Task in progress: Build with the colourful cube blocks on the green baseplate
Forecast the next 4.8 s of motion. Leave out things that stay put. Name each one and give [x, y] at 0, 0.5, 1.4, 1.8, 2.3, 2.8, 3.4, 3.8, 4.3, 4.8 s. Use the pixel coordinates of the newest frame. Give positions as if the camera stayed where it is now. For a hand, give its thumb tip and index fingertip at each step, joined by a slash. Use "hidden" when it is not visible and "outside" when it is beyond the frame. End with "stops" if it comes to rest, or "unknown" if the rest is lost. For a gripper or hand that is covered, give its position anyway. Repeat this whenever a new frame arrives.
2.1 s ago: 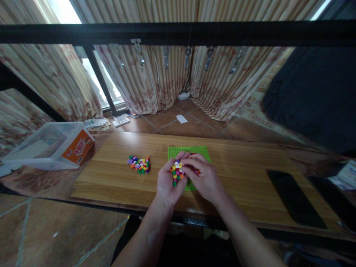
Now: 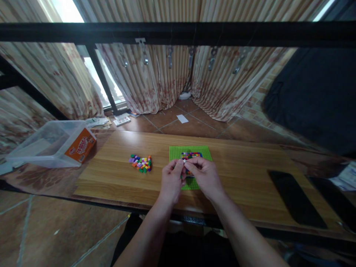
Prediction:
handful of colourful blocks: [182, 177] [177, 174] [175, 172] [175, 173] [175, 173] [180, 175] [185, 179] [183, 177] stops
small pale block: [184, 161] [206, 155] [202, 156] [203, 157] [201, 157] [201, 157] hidden hidden hidden hidden
small white block: hidden [179, 160] [178, 158] [178, 159] [178, 159] [183, 161] [190, 164] [208, 153] [206, 160] [203, 160]
left hand: [186, 158]/[183, 168] [182, 158]/[178, 165] [181, 159]/[178, 163] [182, 159]/[177, 163] [183, 159]/[178, 163] [186, 159]/[181, 166] [196, 165]/[191, 169] [189, 161]/[188, 169] [189, 162]/[185, 168] [189, 163]/[183, 168]
right hand: [185, 162]/[185, 165] [208, 152]/[210, 153] [201, 160]/[201, 156] [204, 156]/[202, 157] [201, 157]/[200, 157] [201, 157]/[200, 158] [191, 166]/[189, 167] [212, 152]/[208, 149] [207, 161]/[207, 161] [202, 159]/[204, 162]

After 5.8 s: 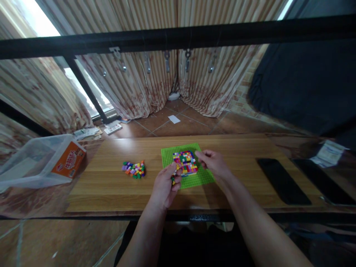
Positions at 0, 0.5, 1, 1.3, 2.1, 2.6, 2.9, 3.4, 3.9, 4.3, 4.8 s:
handful of colourful blocks: [174, 179] [175, 181] [176, 182] [177, 183] [168, 177] [167, 177] [167, 177] [167, 178] [170, 178] [170, 176] [171, 179]
small yellow block: hidden [178, 168] [180, 165] [182, 166] [190, 160] [190, 160] [192, 158] [190, 158] hidden hidden hidden
left hand: [178, 162]/[177, 170] [180, 163]/[180, 171] [183, 164]/[182, 173] [184, 164]/[185, 174] [171, 161]/[175, 166] [171, 160]/[175, 166] [171, 160]/[174, 166] [170, 161]/[174, 166] [170, 161]/[177, 167] [168, 160]/[174, 166] [171, 161]/[175, 168]
right hand: [195, 152]/[200, 159] [179, 171]/[176, 168] [182, 167]/[176, 166] [182, 169]/[178, 168] [191, 164]/[187, 162] [191, 162]/[189, 162] [189, 159]/[191, 156] [189, 160]/[190, 155] [191, 156]/[192, 153] [175, 180]/[170, 179] [174, 175]/[170, 176]

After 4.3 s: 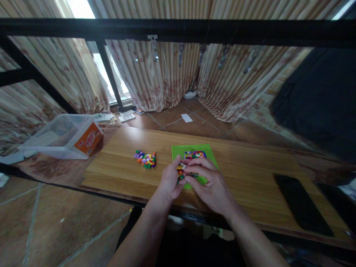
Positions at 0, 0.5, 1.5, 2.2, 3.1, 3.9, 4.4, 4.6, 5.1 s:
handful of colourful blocks: [181, 171] [182, 175] [182, 174] [181, 173] [181, 173] [185, 176] [186, 178] [184, 176] [183, 175]
small orange block: hidden [183, 169] [210, 157] [206, 160] [206, 161] hidden hidden hidden hidden
small pink block: hidden hidden hidden hidden hidden hidden [193, 164] [207, 158] [209, 160]
left hand: [181, 156]/[187, 162] [185, 157]/[187, 165] [191, 161]/[188, 166] [190, 160]/[186, 165] [190, 161]/[186, 166] [195, 163]/[191, 167] [197, 164]/[194, 169] [193, 162]/[193, 166] [193, 162]/[191, 165]
right hand: [188, 177]/[183, 174] [187, 172]/[183, 172] [212, 158]/[209, 154] [207, 162]/[205, 161] [205, 164]/[206, 160] [202, 162]/[199, 158] [196, 165]/[194, 165] [209, 158]/[208, 157] [210, 162]/[209, 161]

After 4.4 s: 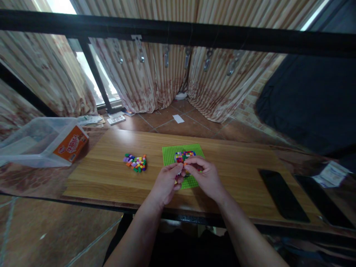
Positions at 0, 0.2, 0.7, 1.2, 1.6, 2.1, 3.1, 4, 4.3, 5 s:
handful of colourful blocks: [177, 179] [175, 178] [173, 177] [174, 177] [173, 176] [173, 177] [171, 172] [168, 170] [170, 174] [171, 176]
small pink block: [184, 165] [197, 158] [200, 160] [197, 160] [199, 160] [198, 161] hidden hidden hidden hidden
left hand: [187, 165]/[185, 170] [183, 163]/[183, 167] [183, 163]/[182, 166] [183, 163]/[181, 167] [183, 162]/[182, 166] [183, 162]/[181, 167] [178, 162]/[175, 166] [164, 157]/[170, 153] [169, 159]/[175, 154] [171, 160]/[177, 156]
right hand: [187, 166]/[184, 166] [199, 158]/[198, 157] [200, 162]/[200, 161] [196, 160]/[197, 162] [198, 158]/[198, 162] [197, 161]/[198, 162] [197, 159]/[191, 162] [180, 171]/[175, 168] [179, 170]/[169, 162] [177, 170]/[170, 168]

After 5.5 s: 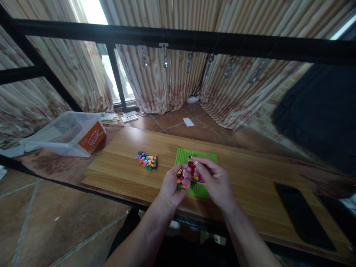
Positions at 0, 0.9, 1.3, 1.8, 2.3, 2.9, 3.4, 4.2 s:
handful of colourful blocks: [182, 179] [178, 179] [176, 178] [172, 177] [173, 177] [174, 177] stops
small yellow block: [195, 163] [192, 169] [209, 160] [200, 167] [202, 166] [203, 166] hidden hidden
small white block: hidden hidden [183, 165] [179, 163] [180, 163] [181, 163] [184, 166] [209, 163]
left hand: [182, 164]/[185, 166] [197, 170]/[192, 175] [185, 166]/[183, 168] [180, 164]/[179, 167] [181, 165]/[179, 168] [183, 164]/[180, 167] [186, 166]/[184, 169] [187, 165]/[188, 167]
right hand: [198, 164]/[192, 160] [193, 169]/[191, 171] [208, 161]/[206, 159] [203, 168]/[199, 169] [204, 167]/[203, 165] [204, 164]/[207, 159] [204, 164]/[207, 157] [210, 164]/[207, 164]

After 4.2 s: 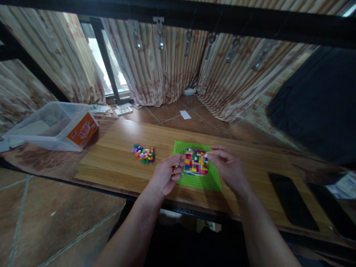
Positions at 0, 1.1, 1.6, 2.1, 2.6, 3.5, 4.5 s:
handful of colourful blocks: [174, 169] [173, 169] [172, 165] [173, 164] [173, 165] [183, 171] [176, 166]
small orange block: hidden hidden hidden hidden [176, 166] [186, 159] [196, 159]
left hand: [184, 157]/[185, 159] [179, 156]/[182, 157] [171, 153]/[174, 151] [171, 152]/[174, 151] [173, 152]/[177, 152] [191, 158]/[188, 166] [183, 155]/[182, 162]

